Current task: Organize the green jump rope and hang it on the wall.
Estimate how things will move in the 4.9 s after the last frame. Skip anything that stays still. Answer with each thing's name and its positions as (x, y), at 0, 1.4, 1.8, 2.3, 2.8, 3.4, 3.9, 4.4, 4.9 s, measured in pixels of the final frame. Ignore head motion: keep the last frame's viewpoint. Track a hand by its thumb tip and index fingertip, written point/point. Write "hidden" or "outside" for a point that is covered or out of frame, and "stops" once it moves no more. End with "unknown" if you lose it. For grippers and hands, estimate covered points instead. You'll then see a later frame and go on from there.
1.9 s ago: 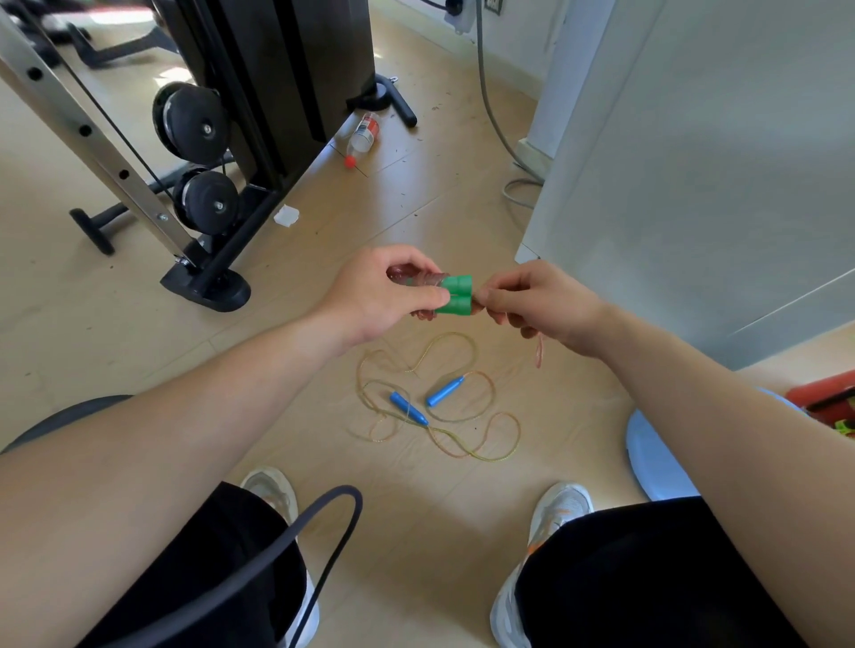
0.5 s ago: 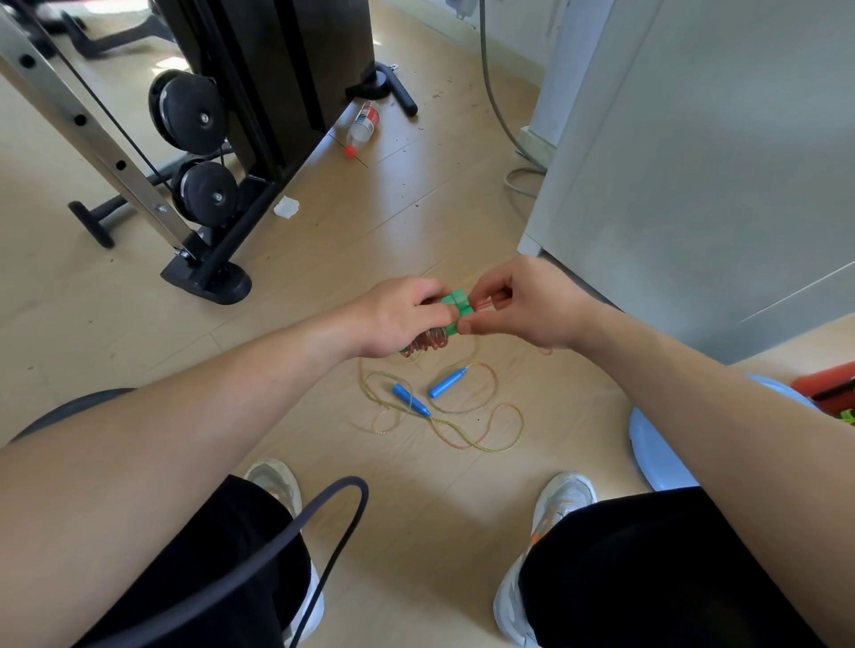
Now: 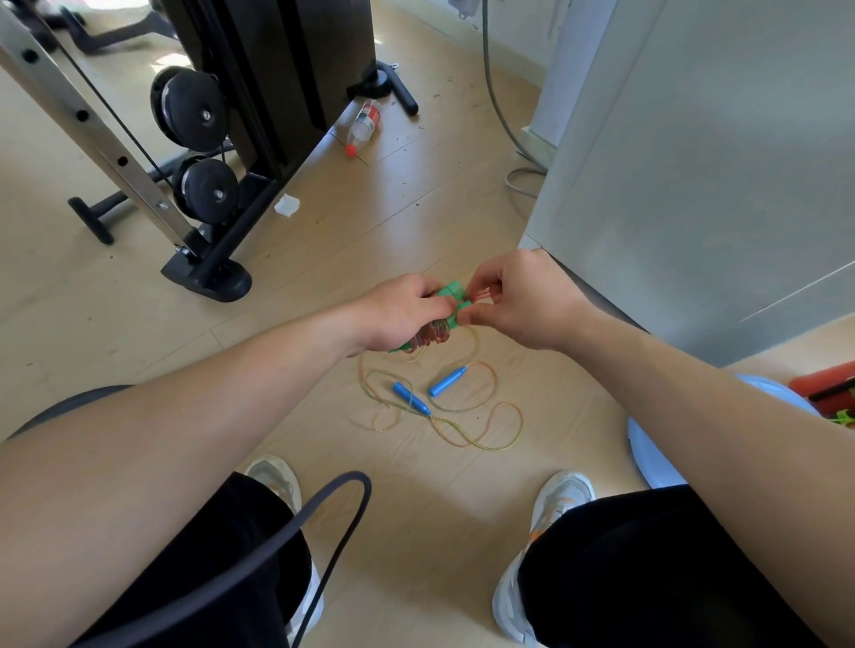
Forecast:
jump rope with green handles: (438, 322) (419, 328) (435, 313) (422, 288) (444, 305) (455, 327) (444, 311) (444, 306) (439, 306)
left hand: (456, 299)/(453, 318) (438, 290)/(437, 318) (435, 329)/(439, 302) (425, 284)/(406, 270) (438, 300)/(430, 284) (462, 315)/(453, 306) (455, 278)/(448, 271) (454, 270)/(448, 262) (449, 275)/(445, 267)
right hand: (453, 314)/(467, 300) (453, 311)/(436, 322) (469, 303)/(445, 305) (472, 309)/(448, 312) (468, 263)/(464, 284) (485, 282)/(459, 270) (467, 253)/(449, 273) (480, 234)/(465, 269) (474, 260)/(483, 286)

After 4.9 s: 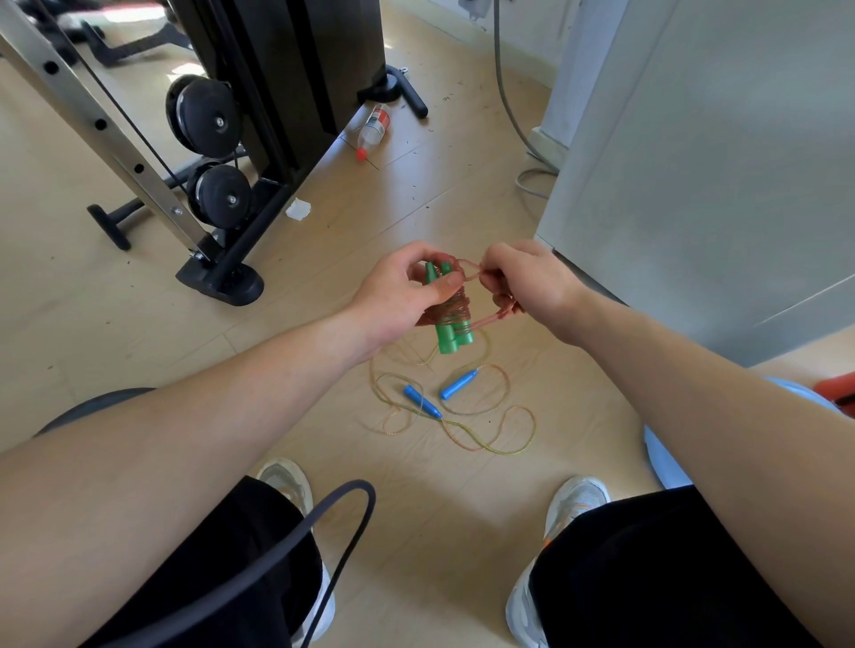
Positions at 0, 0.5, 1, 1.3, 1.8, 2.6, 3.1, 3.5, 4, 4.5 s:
jump rope with green handles: (450, 309) (446, 313) (439, 309) (439, 309) (441, 306) (441, 307) (455, 313) (455, 328) (457, 348) (438, 345)
left hand: (460, 277)/(456, 268) (463, 279)/(455, 273) (457, 273)/(449, 270) (460, 279)/(450, 271) (457, 274)/(449, 269) (447, 267)/(450, 274) (441, 280)/(467, 284) (437, 299)/(465, 294) (459, 323)/(471, 317) (451, 318)/(460, 324)
right hand: (485, 262)/(495, 288) (487, 266)/(477, 293) (464, 264)/(465, 295) (467, 262)/(466, 291) (464, 269)/(463, 294) (454, 279)/(460, 301) (466, 284)/(470, 299) (470, 309)/(479, 317) (474, 319)/(477, 328) (479, 315)/(464, 326)

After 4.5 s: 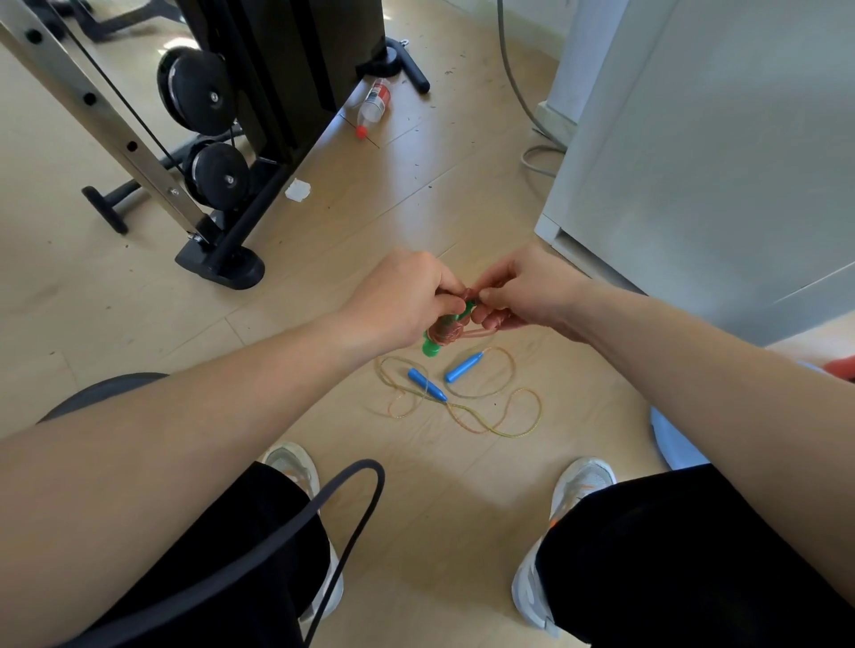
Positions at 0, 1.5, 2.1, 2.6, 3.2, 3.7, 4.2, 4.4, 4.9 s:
jump rope with green handles: (446, 326) (450, 305) (460, 307) (458, 324) (481, 327) (494, 332) (481, 349) (472, 329) (457, 304)
left hand: (460, 298)/(469, 304) (442, 261)/(452, 262) (435, 275)/(460, 268) (463, 297)/(462, 291) (448, 273)/(458, 281) (439, 260)/(448, 242) (447, 291)/(433, 301) (433, 282)/(423, 297) (424, 255)/(412, 275)
right hand: (488, 295)/(472, 306) (471, 269)/(464, 268) (480, 276)/(471, 272) (486, 286)/(461, 282) (459, 307)/(473, 284) (455, 309)/(464, 306) (433, 324)/(447, 330) (424, 302)/(455, 326) (445, 298)/(453, 317)

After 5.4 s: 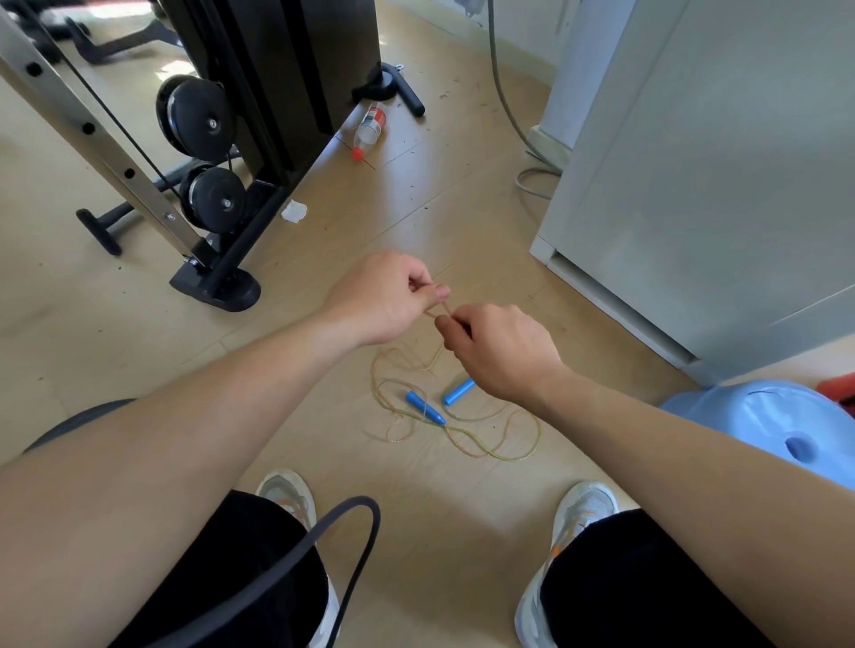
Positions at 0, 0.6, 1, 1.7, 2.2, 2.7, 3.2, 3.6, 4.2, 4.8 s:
jump rope with green handles: (462, 325) (482, 341) (474, 306) (494, 92) hidden hidden outside outside outside outside
left hand: (448, 283)/(428, 306) (442, 278)/(429, 295) (448, 206)/(437, 229) (437, 44)/(426, 43) unknown
right hand: (440, 314)/(463, 351) (464, 330)/(479, 355) (441, 256)/(447, 282) (464, 49)/(467, 67) unknown

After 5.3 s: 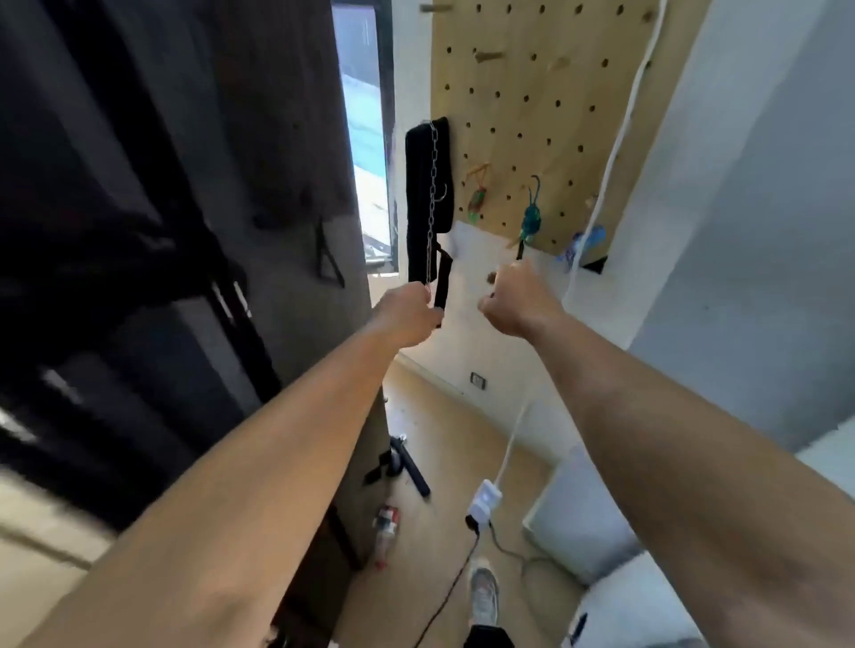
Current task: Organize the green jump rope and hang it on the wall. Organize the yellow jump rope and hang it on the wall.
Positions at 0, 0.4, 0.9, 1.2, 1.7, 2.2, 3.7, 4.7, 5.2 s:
left hand: (437, 308)/(427, 302) (468, 510)/(455, 484) outside outside outside outside outside outside outside
right hand: (485, 297)/(495, 281) (511, 497)/(520, 455) outside outside outside outside outside outside outside

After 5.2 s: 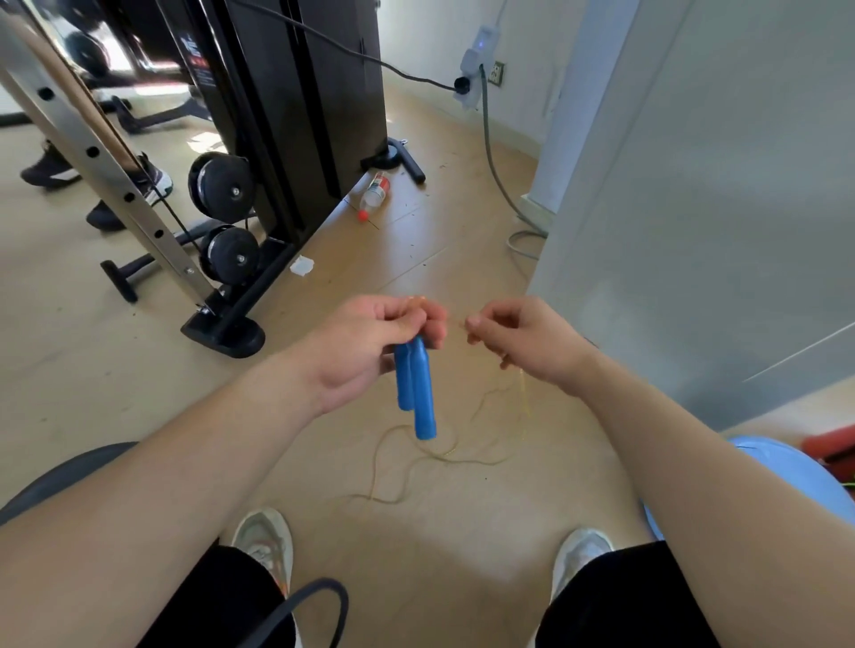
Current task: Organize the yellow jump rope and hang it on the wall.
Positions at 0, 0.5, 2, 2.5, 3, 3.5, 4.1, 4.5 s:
yellow jump rope with blue handles: (417, 381) (382, 378) (424, 353) (435, 349) (426, 363) (424, 367) (443, 387) (442, 373)
left hand: (422, 315)/(444, 323) (391, 309)/(408, 313) (424, 335)/(413, 318) (420, 325)/(420, 316) (426, 346)/(414, 328) (413, 332)/(395, 321) (430, 344)/(410, 339) (436, 352)/(414, 334)
right hand: (467, 317)/(474, 343) (413, 374)/(408, 378) (397, 366)/(435, 318) (424, 368)/(447, 341) (399, 386)/(429, 352) (435, 343)/(439, 341) (413, 373)/(444, 349) (410, 405)/(434, 343)

